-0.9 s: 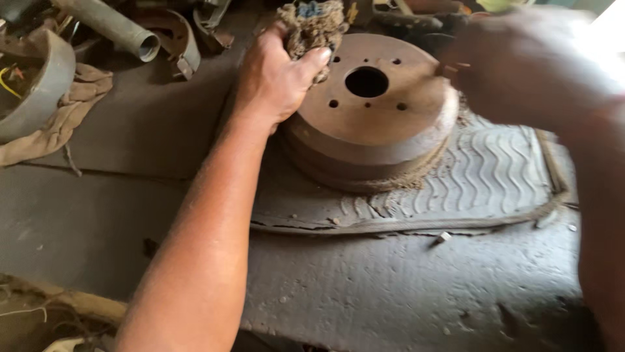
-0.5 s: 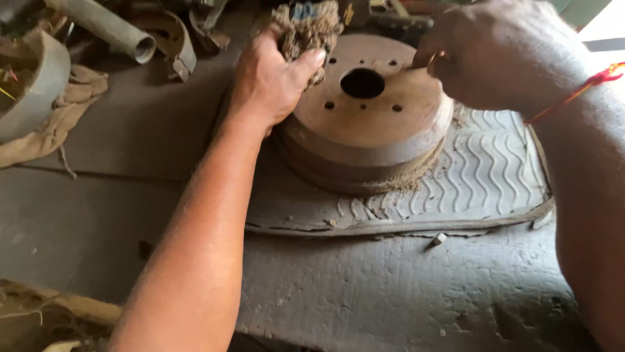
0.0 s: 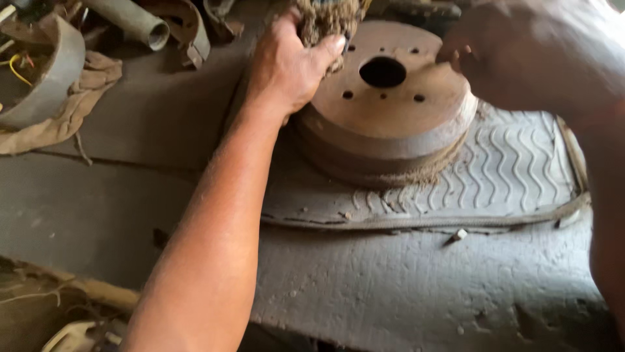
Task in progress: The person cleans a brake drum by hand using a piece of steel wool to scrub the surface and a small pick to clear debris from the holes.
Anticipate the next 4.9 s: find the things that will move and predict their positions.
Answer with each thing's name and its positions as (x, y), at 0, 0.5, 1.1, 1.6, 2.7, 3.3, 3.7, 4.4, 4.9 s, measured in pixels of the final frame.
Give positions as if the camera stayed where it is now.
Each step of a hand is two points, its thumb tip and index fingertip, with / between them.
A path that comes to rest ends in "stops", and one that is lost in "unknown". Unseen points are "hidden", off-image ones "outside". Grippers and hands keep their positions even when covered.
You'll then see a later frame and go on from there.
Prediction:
small metal pick: (432, 65) (431, 61) (437, 69) (421, 60) (443, 82) (461, 81) (431, 63) (431, 53) (420, 51)
right hand: (438, 54)/(432, 50) (466, 51)/(453, 52) (447, 59)/(438, 51) (446, 52)/(433, 53) (456, 78)/(450, 72) (469, 74)/(463, 68) (447, 61)/(451, 50) (459, 45)/(464, 41) (445, 44)/(449, 37)

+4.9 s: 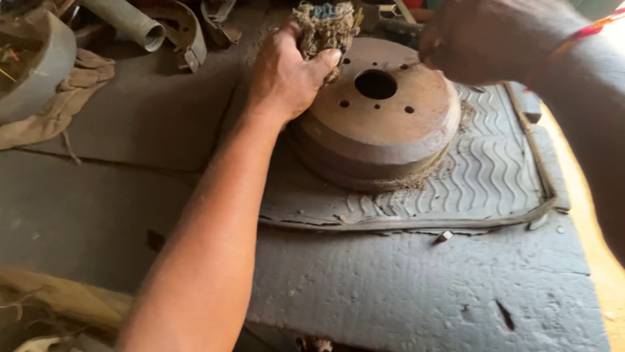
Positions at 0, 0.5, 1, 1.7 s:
dirty wad of steel wool: (326, 26) (328, 25) (329, 26) (348, 33)
left hand: (336, 53)/(315, 29) (336, 54)/(311, 27) (338, 54)/(313, 36) (347, 54)/(336, 32)
right hand: (436, 59)/(439, 53) (425, 51)/(430, 45) (481, 73)/(484, 66) (481, 90)/(483, 73)

